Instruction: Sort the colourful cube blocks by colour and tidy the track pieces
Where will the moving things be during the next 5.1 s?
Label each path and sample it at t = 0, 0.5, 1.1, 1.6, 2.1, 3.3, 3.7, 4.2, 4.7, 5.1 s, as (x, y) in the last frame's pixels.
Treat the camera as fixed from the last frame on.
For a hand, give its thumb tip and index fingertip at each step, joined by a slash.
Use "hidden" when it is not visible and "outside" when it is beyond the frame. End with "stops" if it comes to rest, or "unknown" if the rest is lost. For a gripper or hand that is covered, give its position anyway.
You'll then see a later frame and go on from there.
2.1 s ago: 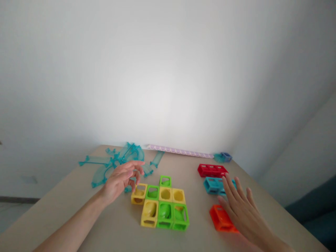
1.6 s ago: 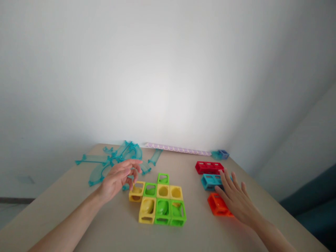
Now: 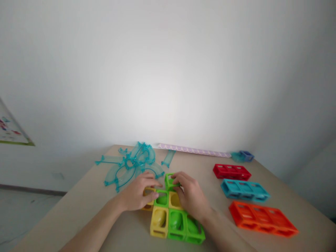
green cube block: (171, 181) (150, 166) (155, 170) (158, 172) (160, 179) (154, 181) (151, 179) (151, 177) stops
green cube block: (162, 199) (162, 199) (160, 198) (169, 186) hidden (170, 188) (167, 183) (166, 176) stops
green cube block: (177, 225) (177, 225) (177, 225) (177, 225) (177, 225) (177, 225) (177, 225) (162, 212) (157, 215) (159, 203)
green cube block: (195, 230) (195, 230) (195, 230) (195, 230) (195, 230) (195, 230) (195, 230) (184, 223) (176, 218) (170, 214)
yellow cube block: (160, 222) (160, 222) (160, 222) (160, 222) (160, 222) (160, 222) (160, 222) (147, 210) stops
left hand: (159, 195)/(163, 190) (154, 172)/(149, 166) (160, 174)/(155, 170) (162, 178)/(158, 175) (163, 186)/(157, 176) (161, 192)/(156, 180) (160, 188)/(156, 172) (162, 180)/(154, 168) stops
right hand: (179, 186)/(174, 186) (159, 205)/(160, 192) (158, 209)/(162, 196) (170, 186)/(175, 190) unknown

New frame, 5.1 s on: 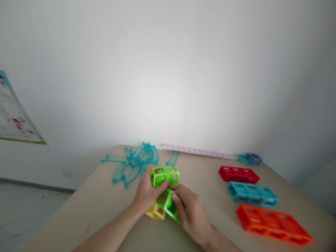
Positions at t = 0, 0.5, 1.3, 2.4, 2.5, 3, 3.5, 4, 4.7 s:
green cube block: (158, 176) (154, 174) (150, 173) (149, 175) (149, 175) (157, 181) (159, 195) (159, 192) (161, 204)
green cube block: (172, 176) (168, 171) (165, 169) (164, 169) (164, 169) (168, 170) (162, 176) (163, 175) (162, 182)
green cube block: (166, 201) (170, 193) (164, 199) (172, 185) (173, 185) (179, 184) (178, 182) (178, 183) (179, 186)
green cube block: (177, 213) (177, 213) (175, 215) (175, 201) stops
left hand: (166, 180)/(159, 169) (164, 175)/(155, 167) (160, 175)/(151, 167) (159, 173)/(150, 168) (159, 173)/(150, 167) (163, 179)/(158, 168) (165, 185)/(160, 174) (166, 186)/(159, 173) (169, 188)/(169, 173)
right hand: (174, 196)/(169, 200) (178, 192)/(173, 191) (175, 192)/(170, 192) (171, 192)/(173, 175) (171, 192)/(176, 174) (178, 189)/(184, 174) (184, 197)/(182, 179) (178, 198)/(183, 172) (186, 194)/(178, 185)

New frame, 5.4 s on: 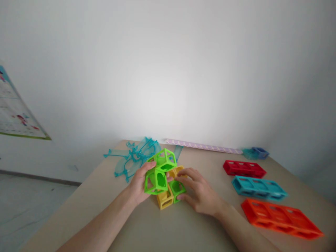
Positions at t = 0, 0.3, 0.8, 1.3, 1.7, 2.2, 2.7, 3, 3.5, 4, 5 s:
green cube block: (156, 181) (156, 180) (158, 179) (167, 184) (165, 185) (160, 187) (164, 184) (174, 188) (182, 208) (179, 192) (182, 187)
green cube block: (156, 163) (156, 162) (155, 163) (157, 170) (155, 170) (160, 171) (153, 169) (162, 177) (164, 201) (162, 195) (166, 193)
green cube block: (167, 160) (166, 158) (165, 157) (168, 159) (169, 160) (171, 165) (168, 160) (171, 164) (168, 178) (159, 172) (159, 173)
green cube block: (177, 190) (180, 194) (190, 176) (187, 170) (183, 176) (180, 185) (180, 174) (186, 173) (185, 186) (177, 172) (175, 167)
left hand: (156, 162)/(162, 161) (156, 160)/(162, 162) (158, 162)/(162, 159) (163, 165)/(168, 161) (163, 165)/(165, 160) (164, 165)/(171, 166) (164, 166)/(157, 157) (169, 172)/(162, 163) (176, 188)/(173, 174) (170, 177)/(165, 161) (170, 182)/(165, 162)
right hand: (180, 196)/(174, 179) (178, 189)/(175, 187) (197, 167)/(188, 166) (191, 171)/(186, 172) (182, 180)/(183, 167) (190, 188)/(184, 176) (181, 187)/(181, 164) (186, 182)/(187, 164) (190, 192)/(182, 173) (180, 190)/(182, 165) (184, 195)/(186, 174)

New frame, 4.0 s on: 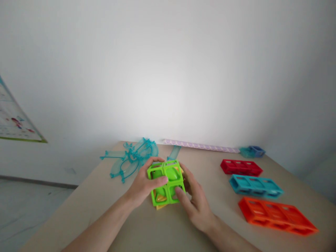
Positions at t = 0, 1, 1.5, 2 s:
right hand: (177, 190)/(180, 165) (181, 195)/(184, 174) (183, 197)/(183, 173) (184, 181)/(178, 172)

